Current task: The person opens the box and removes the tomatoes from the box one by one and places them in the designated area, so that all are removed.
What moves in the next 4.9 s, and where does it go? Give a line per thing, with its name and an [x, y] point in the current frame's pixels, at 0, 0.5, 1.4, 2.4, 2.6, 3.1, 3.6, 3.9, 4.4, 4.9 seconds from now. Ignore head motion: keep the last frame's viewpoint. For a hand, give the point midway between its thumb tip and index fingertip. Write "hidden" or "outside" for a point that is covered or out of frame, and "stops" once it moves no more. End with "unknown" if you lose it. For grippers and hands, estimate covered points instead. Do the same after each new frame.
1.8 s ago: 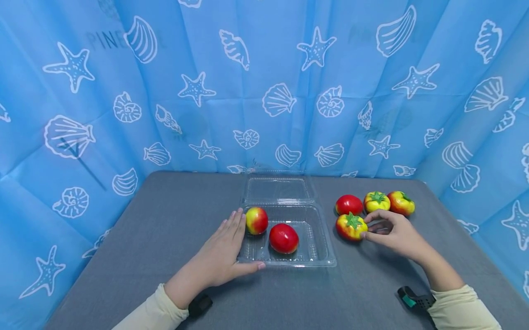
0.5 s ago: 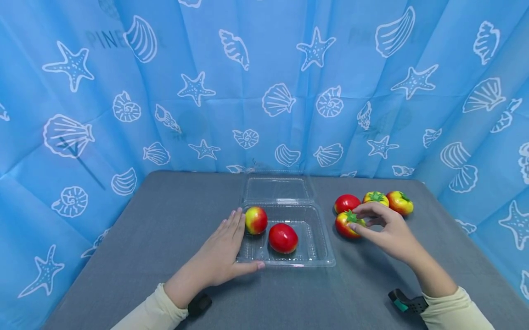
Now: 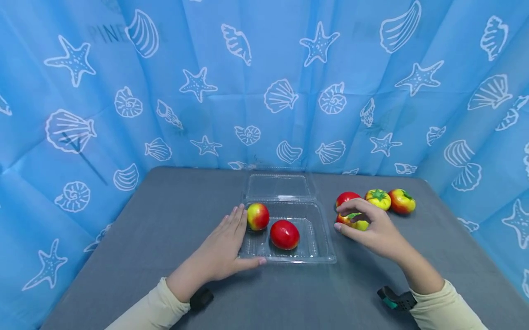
right hand: [342, 219] [310, 225] [298, 233] [296, 237] stops

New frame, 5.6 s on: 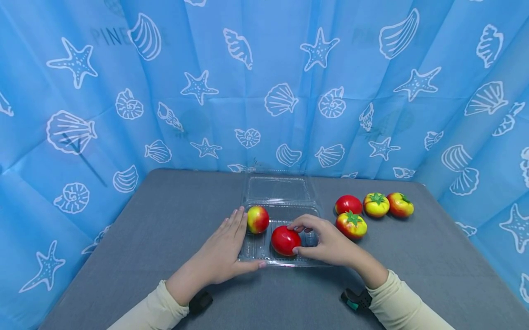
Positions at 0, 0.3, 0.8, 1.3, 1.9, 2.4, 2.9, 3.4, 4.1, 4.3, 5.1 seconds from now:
red tomato: [286, 240] [286, 240] [286, 239] [286, 239] [288, 236] [295, 230] [311, 225] [330, 225] [357, 216] [365, 214] [383, 216]

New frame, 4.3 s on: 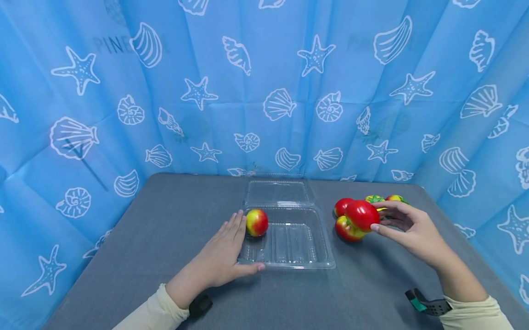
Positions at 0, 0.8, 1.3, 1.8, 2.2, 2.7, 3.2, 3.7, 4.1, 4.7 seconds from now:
red tomato: [363, 215] [381, 217] [382, 221] [382, 223] [382, 224] [382, 226] stops
right hand: [378, 216] [398, 217] [398, 220] [399, 221] [398, 222] [396, 224] [394, 224] stops

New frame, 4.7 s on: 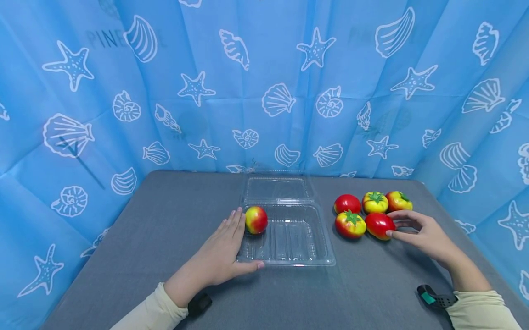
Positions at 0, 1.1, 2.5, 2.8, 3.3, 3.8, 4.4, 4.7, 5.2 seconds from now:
right hand: [393, 224] [395, 222] [394, 216] [380, 212] [341, 207] [306, 209] [281, 210] [270, 212] [262, 213]

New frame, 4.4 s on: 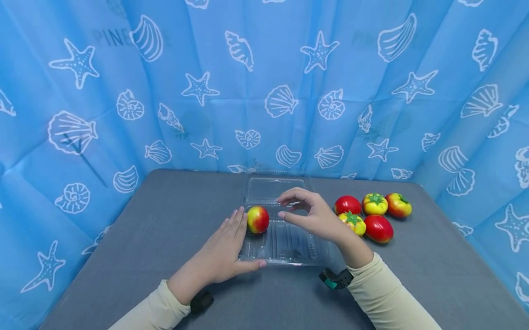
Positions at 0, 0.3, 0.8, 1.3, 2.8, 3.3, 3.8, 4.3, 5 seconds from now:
yellow-red tomato with green stem: [258, 219] [258, 219] [258, 219] [258, 220] [263, 222] [262, 221] [266, 217] [277, 218] [303, 217]
right hand: [284, 210] [273, 212] [264, 213] [263, 215] [265, 219] [265, 219] [270, 215] [284, 216] [313, 215]

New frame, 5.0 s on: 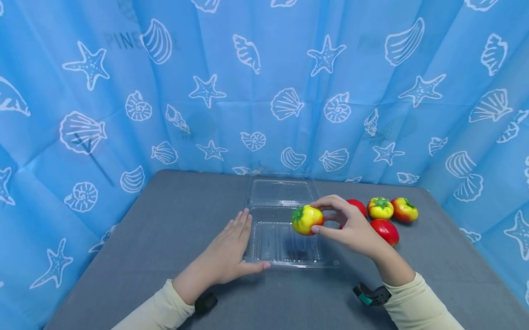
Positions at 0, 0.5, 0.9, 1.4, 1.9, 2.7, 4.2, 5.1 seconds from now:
yellow-red tomato with green stem: [308, 219] [331, 217] [340, 220] [353, 214] [370, 209] [392, 208] [414, 222] [411, 230]
right hand: [318, 218] [342, 214] [351, 216] [364, 210] [383, 207] [408, 208] [428, 223] [424, 230]

